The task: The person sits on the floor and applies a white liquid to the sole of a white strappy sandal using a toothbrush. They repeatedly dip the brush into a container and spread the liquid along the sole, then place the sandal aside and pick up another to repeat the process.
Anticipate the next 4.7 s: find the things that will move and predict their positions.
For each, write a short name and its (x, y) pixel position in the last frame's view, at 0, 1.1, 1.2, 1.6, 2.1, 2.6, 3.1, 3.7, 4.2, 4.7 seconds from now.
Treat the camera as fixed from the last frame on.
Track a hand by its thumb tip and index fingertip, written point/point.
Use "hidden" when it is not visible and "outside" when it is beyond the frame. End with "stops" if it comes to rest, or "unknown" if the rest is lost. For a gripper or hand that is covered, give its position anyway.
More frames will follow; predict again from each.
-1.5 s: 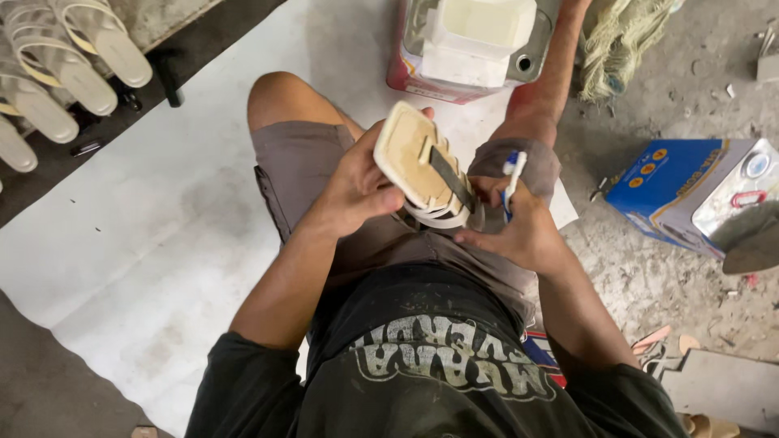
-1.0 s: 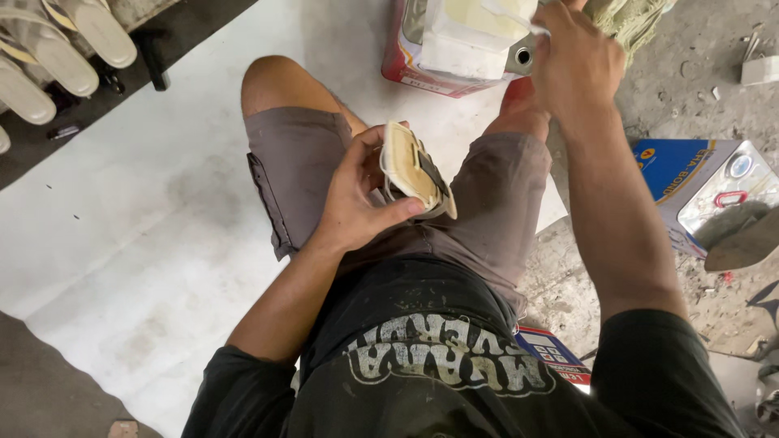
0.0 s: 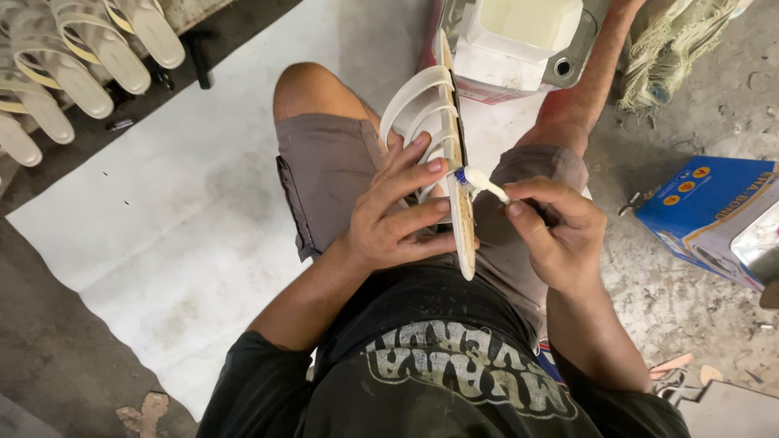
white and blue toothbrush: (502, 195) (507, 223) (510, 214) (505, 240) (519, 221) (546, 165) (537, 182) (525, 205) (534, 210) (528, 160)
white strappy sandal: (444, 152) (455, 175) (463, 184) (457, 192) (458, 188) (479, 228) (482, 226) (468, 235) (469, 230) (448, 230)
left hand: (469, 249)/(448, 205) (475, 263)/(449, 195) (477, 266)/(461, 202) (474, 252)/(448, 164) (470, 255)/(448, 154) (457, 239)/(474, 153) (463, 230)/(480, 136) (438, 195)/(458, 127) (438, 197)/(462, 118) (405, 177)/(458, 145)
right hand: (515, 206)/(514, 194) (518, 226)/(522, 216) (521, 221)/(525, 213) (516, 239)/(517, 228) (531, 221)/(536, 212) (553, 174)/(561, 163) (543, 184)/(552, 176) (533, 200)/(541, 193) (550, 202)/(553, 193) (544, 176)/(544, 165)

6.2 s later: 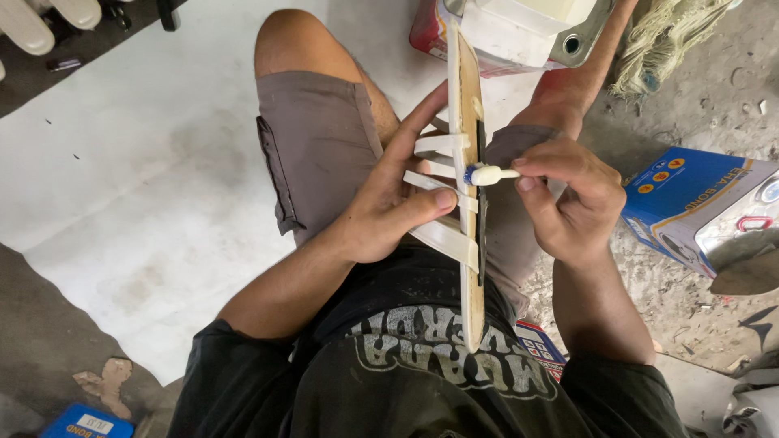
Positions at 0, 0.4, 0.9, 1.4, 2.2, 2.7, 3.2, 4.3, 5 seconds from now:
white and blue toothbrush: (512, 174) (515, 189) (531, 185) (514, 174) (556, 204) (541, 174) (556, 182) (524, 214) (527, 256)
white strappy sandal: (463, 189) (455, 167) (457, 165) (447, 164) (479, 86) (493, 107) (501, 121) (460, 107) (452, 94)
left hand: (450, 198)/(438, 94) (444, 181)/(409, 82) (457, 193)/(416, 85) (429, 183)/(401, 80) (436, 147)/(488, 106) (472, 197)/(479, 185) (475, 208)/(488, 183) (445, 168)/(469, 156) (428, 119)/(475, 113)
right hand: (522, 171)/(524, 165) (525, 185)/(528, 181) (542, 182)/(547, 179) (526, 178)/(533, 168) (494, 209)/(497, 179) (546, 171)/(558, 167) (566, 182)/(573, 176) (532, 204)/(539, 201) (486, 226)/(520, 211)

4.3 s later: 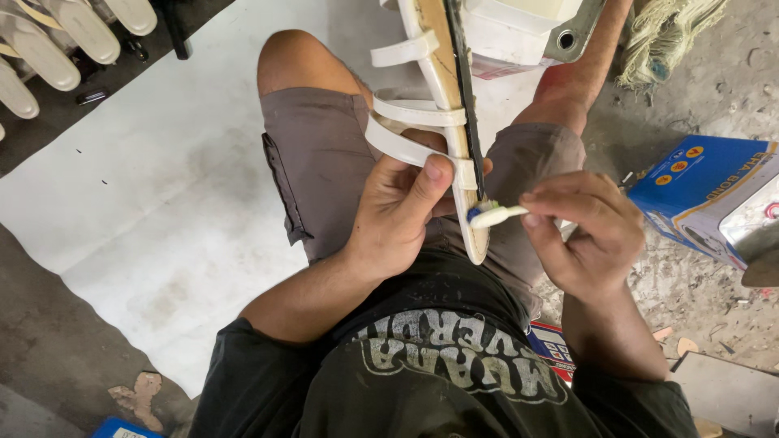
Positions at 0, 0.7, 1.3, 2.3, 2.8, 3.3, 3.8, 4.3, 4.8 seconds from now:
white and blue toothbrush: (519, 211) (523, 252) (566, 29) (495, 170) (505, 194) (522, 170) (549, 133) (551, 144) (546, 163)
white strappy sandal: (444, 109) (437, 98) (448, 91) (451, 98) (447, 101) (468, 139) (494, 174) (493, 185) (486, 185)
left hand: (433, 170)/(458, 157) (415, 123)/(463, 114) (463, 140)/(426, 63) (454, 165)/(441, 165) (453, 153)/(446, 151) (475, 188)/(457, 108) (488, 211)/(498, 118) (488, 195)/(490, 93) (484, 183)/(479, 81)
right hand: (526, 199)/(531, 196) (481, 225)/(513, 207) (572, 49)/(581, 32) (508, 180)/(505, 164) (510, 198)/(514, 188) (527, 176)/(530, 165) (552, 142)/(558, 129) (557, 148)/(566, 138) (551, 161)/(561, 155)

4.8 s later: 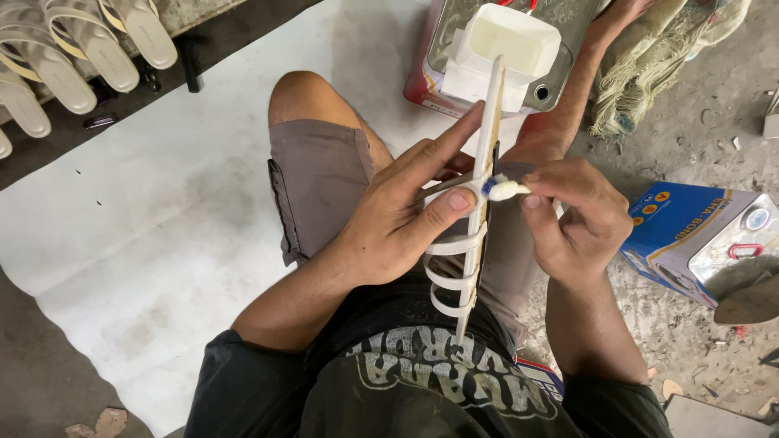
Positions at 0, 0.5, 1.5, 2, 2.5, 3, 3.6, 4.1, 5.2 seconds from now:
white and blue toothbrush: (523, 190) (526, 193) (565, 140) (542, 49) (499, 202) (498, 214) (498, 221) (509, 219) (556, 98)
white strappy sandal: (472, 201) (468, 202) (442, 190) (431, 203) (449, 190) (452, 189) (456, 193) (458, 196) (468, 194)
left hand: (471, 197)/(467, 116) (465, 194)/(462, 116) (404, 137)/(422, 99) (397, 177)/(405, 143) (432, 195)/(420, 123) (441, 193)/(423, 117) (437, 194)/(418, 120) (431, 201)/(420, 132) (439, 184)/(423, 151)
right hand: (528, 188)/(536, 183) (536, 191)/(542, 186) (573, 143)/(571, 135) (575, 66)/(562, 58) (508, 203)/(507, 192) (506, 211)/(507, 203) (503, 220)/(505, 212) (516, 218)/(521, 212) (543, 141)/(532, 114)

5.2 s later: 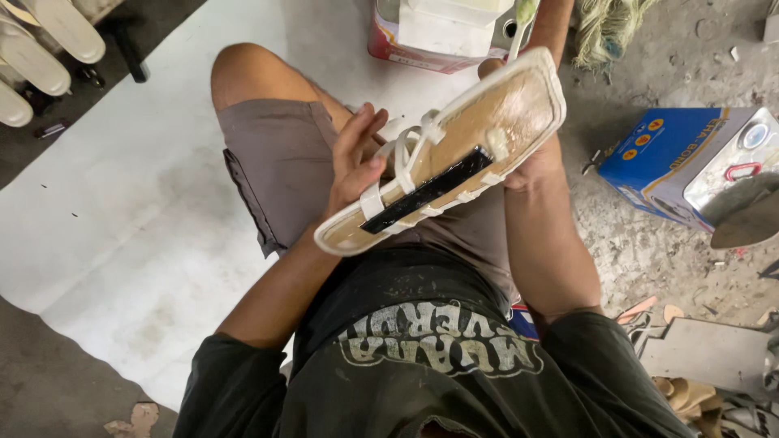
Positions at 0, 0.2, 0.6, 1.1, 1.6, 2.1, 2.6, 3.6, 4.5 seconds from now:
white and blue toothbrush: (516, 43) (507, 27) outside outside (578, 65) (570, 62) (568, 60) (591, 44) (423, 103)
white strappy sandal: (441, 161) (438, 146) (413, 108) outside outside outside outside outside outside
white strappy sandal: (67, 24) (67, 24) (67, 24) (67, 24) (67, 24) (67, 24) (67, 24) (67, 24) (226, 56)
left hand: (402, 158)/(377, 125) (351, 126)/(344, 83) (359, 104)/(379, 80) outside outside outside outside outside (355, 152)/(371, 157)
right hand: (506, 95)/(492, 65) (496, 101)/(484, 85) (402, 81)/(438, 49) outside (547, 61)/(559, 66) (541, 59)/(553, 63) (541, 55)/(552, 61) (581, 44)/(586, 29) (362, 172)/(395, 122)

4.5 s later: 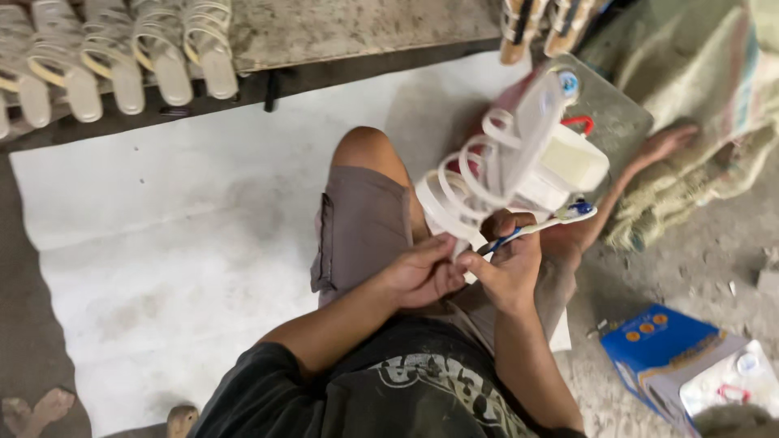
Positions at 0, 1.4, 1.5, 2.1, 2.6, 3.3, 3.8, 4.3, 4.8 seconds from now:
white and blue toothbrush: (536, 227) (610, 229) (601, 238) (544, 284) (537, 294) (541, 313) (572, 290) (574, 278) (568, 289)
white strappy sandal: (493, 164) (448, 235) (456, 234) (480, 235) (485, 247) (490, 266) (495, 255) (498, 264) (500, 292)
left hand: (449, 237)/(459, 245) (491, 283)/(477, 204) (494, 290)/(483, 211) (500, 318)/(507, 282) (506, 328)/(512, 285) (517, 328)/(529, 268) (531, 314)/(536, 235) (544, 306)/(555, 230) (543, 271)/(562, 218)
right hand: (466, 256)/(504, 231) (620, 234)/(619, 227) (612, 244)/(609, 237) (551, 292)/(557, 286) (545, 299)/(549, 292) (546, 316)/(551, 311) (576, 296)/(580, 290) (577, 283)/(588, 281) (573, 289)/(584, 288)

